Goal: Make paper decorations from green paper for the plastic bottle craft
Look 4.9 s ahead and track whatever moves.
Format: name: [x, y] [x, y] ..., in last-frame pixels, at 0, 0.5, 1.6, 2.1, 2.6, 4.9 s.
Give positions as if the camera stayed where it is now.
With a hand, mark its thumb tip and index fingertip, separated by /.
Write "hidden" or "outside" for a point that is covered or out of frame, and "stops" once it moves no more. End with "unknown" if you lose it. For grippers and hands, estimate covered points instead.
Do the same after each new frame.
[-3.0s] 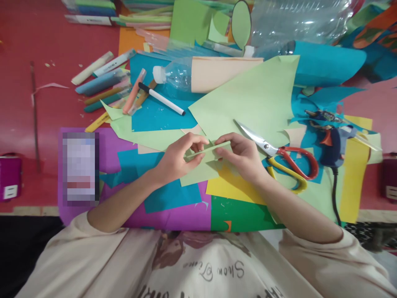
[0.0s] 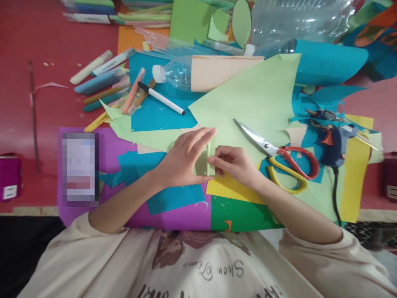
small light green paper, rolled tube: [211, 155] [212, 154] [208, 150] [204, 148] [203, 148] [191, 135]
blue hot glue gun: [336, 139] [336, 139] [336, 139] [336, 139] hidden [251, 153]
left hand: [215, 175]/[217, 129] [218, 179]/[214, 126] [213, 149]/[205, 147] [207, 148]/[201, 146] [207, 147]/[201, 146] [191, 134]/[188, 134]
right hand: [203, 161]/[219, 168] [207, 155]/[218, 167] [204, 154]/[215, 169] [322, 151]/[342, 151] unknown

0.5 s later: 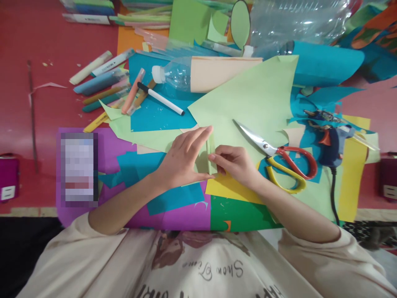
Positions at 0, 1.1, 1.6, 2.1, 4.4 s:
small light green paper, rolled tube: [211, 154] [207, 150] [204, 148] [203, 148] [191, 135]
blue hot glue gun: [333, 139] [333, 139] [333, 139] hidden [250, 153]
left hand: [217, 179]/[213, 127] [212, 149]/[204, 148] [207, 148]/[200, 146] [206, 147]/[200, 146] [191, 134]/[188, 134]
right hand: [207, 155]/[217, 168] [203, 155]/[215, 169] [320, 151]/[340, 152] unknown

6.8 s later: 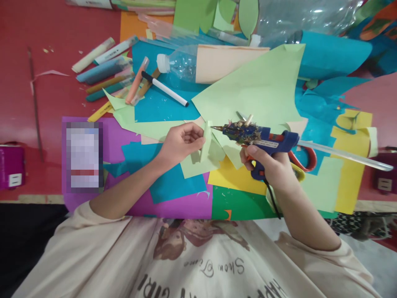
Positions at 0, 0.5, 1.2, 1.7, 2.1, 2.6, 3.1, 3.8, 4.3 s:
small light green paper, rolled tube: [207, 142] [203, 138] [201, 135] [204, 138] [203, 137] [199, 131] [202, 133] [208, 136] [211, 140]
blue hot glue gun: [261, 142] [249, 158] [248, 164] [277, 138] [345, 119] [327, 126] stops
left hand: [209, 141]/[201, 140] [205, 138]/[198, 136] [203, 134]/[197, 133] [207, 138]/[199, 136] [205, 137]/[199, 135] [199, 130]/[194, 130] [205, 137]/[201, 134] [209, 139]/[201, 137] [210, 144]/[202, 142]
right hand: [244, 145]/[247, 159] [236, 164]/[238, 173] [235, 171]/[240, 181] [268, 141]/[258, 146] [345, 117]/[331, 125] [312, 127]/[303, 135] [202, 150]/[216, 149] [212, 146]/[219, 146] [216, 145]/[220, 145]

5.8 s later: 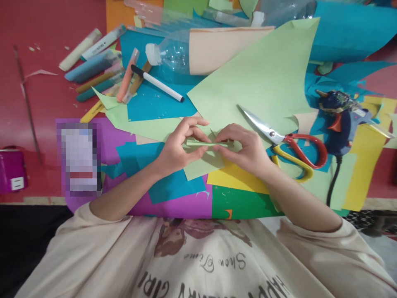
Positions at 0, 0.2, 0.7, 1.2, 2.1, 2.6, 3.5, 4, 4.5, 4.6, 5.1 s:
small light green paper, rolled tube: [208, 144] [208, 144] [211, 138] [210, 139] [209, 139] [211, 138] [211, 136] [211, 136] [210, 135] [211, 136] [207, 131]
left hand: [213, 150]/[209, 126] [213, 150]/[208, 126] [210, 142]/[207, 139] [210, 143]/[209, 140] [212, 144]/[210, 139] [210, 139]/[208, 135] [208, 135]/[206, 133] [209, 134]/[205, 133] [208, 135]/[205, 133] [208, 136]/[206, 133] [206, 130]/[203, 129]
right hand: [211, 147]/[213, 149] [210, 147]/[212, 148] [216, 141]/[216, 143] [217, 141]/[216, 145] [217, 140]/[216, 146] [214, 145]/[214, 136] [217, 142]/[212, 137] [217, 143]/[212, 137] [217, 141]/[212, 128] [217, 142]/[212, 128] [221, 134]/[223, 133]

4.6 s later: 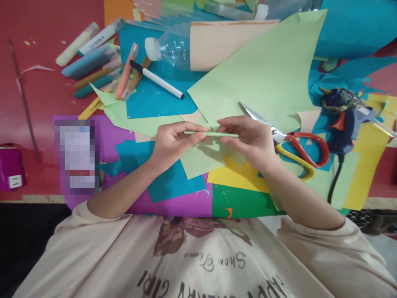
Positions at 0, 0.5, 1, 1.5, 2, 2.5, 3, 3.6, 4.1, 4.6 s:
small light green paper, rolled tube: [212, 134] [208, 128] [187, 103] [183, 102] [177, 115] [172, 103] stops
left hand: [208, 134]/[206, 131] [206, 128]/[203, 127] [181, 103]/[181, 101] [194, 123]/[192, 98] [188, 121]/[189, 95] [198, 135]/[198, 125] [197, 135]/[197, 125] [206, 143]/[215, 126] [197, 136]/[210, 125] [198, 136]/[209, 125]
right hand: [218, 140]/[213, 125] [222, 131]/[224, 131] [246, 110]/[243, 121] [233, 138]/[221, 128] [236, 142]/[222, 134] [226, 138]/[220, 131] [229, 141]/[220, 133] [232, 131]/[232, 125] [226, 137]/[214, 136] [226, 140]/[222, 143]

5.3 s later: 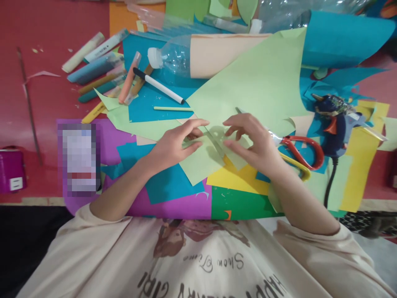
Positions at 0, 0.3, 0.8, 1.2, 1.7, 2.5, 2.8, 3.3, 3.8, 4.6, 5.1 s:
small light green paper rectangle: [202, 159] [209, 157] [209, 156] [209, 155] [208, 158] [209, 160] [212, 164] [213, 159] [212, 156] [210, 152] [206, 159]
left hand: [200, 143]/[208, 126] [206, 143]/[206, 133] [204, 138]/[209, 134] [204, 140]/[213, 137] [211, 149]/[212, 140] [212, 148]/[211, 147] [213, 150]/[209, 150] [211, 147]/[212, 142] [206, 142]/[209, 139] [203, 136]/[206, 133] [208, 146]/[210, 145]
right hand: [222, 142]/[224, 140] [218, 145]/[222, 147] [220, 141]/[214, 140] [220, 136]/[212, 136] [215, 146]/[208, 143] [214, 147]/[209, 146] [214, 148]/[210, 150] [220, 144]/[215, 145] [222, 141]/[219, 141] [224, 137]/[219, 136] [217, 145]/[211, 144]

